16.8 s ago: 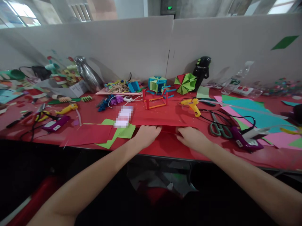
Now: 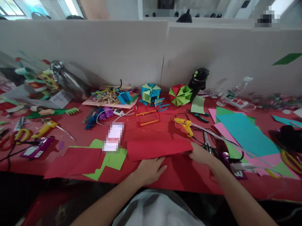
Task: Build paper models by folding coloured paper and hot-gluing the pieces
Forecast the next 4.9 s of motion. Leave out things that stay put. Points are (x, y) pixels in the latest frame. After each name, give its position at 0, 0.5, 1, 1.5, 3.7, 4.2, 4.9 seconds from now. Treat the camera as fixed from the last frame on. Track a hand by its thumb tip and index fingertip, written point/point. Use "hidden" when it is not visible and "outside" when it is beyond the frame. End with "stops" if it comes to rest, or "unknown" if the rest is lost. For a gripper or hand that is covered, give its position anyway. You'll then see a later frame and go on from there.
large red paper sheet: (159, 150) (159, 146) (158, 142) (158, 144) (157, 146) stops
left hand: (166, 166)/(167, 155) (163, 153)/(165, 150) (166, 154)/(169, 150) (165, 153)/(167, 153) (145, 154)/(150, 154) unknown
right hand: (186, 151)/(178, 147) (185, 154)/(182, 155) (179, 154)/(176, 155) (180, 155)/(178, 155) (182, 156)/(179, 151) (191, 156)/(185, 152) (187, 156)/(178, 152)

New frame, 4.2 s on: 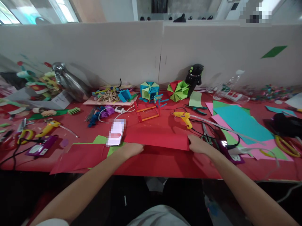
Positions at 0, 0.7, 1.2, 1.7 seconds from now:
right hand: (191, 146)/(185, 143) (187, 146)/(178, 143) stops

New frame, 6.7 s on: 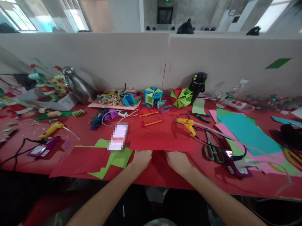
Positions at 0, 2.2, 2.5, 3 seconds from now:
large red paper sheet: (161, 144) (161, 137) (160, 139) (160, 140)
left hand: (148, 153)/(153, 149) (151, 144)/(159, 142) (151, 147)/(160, 145) (153, 148)/(159, 143)
right hand: (169, 152)/(165, 149) (168, 143)/(164, 140) (169, 145)/(165, 144) (169, 147)/(165, 145)

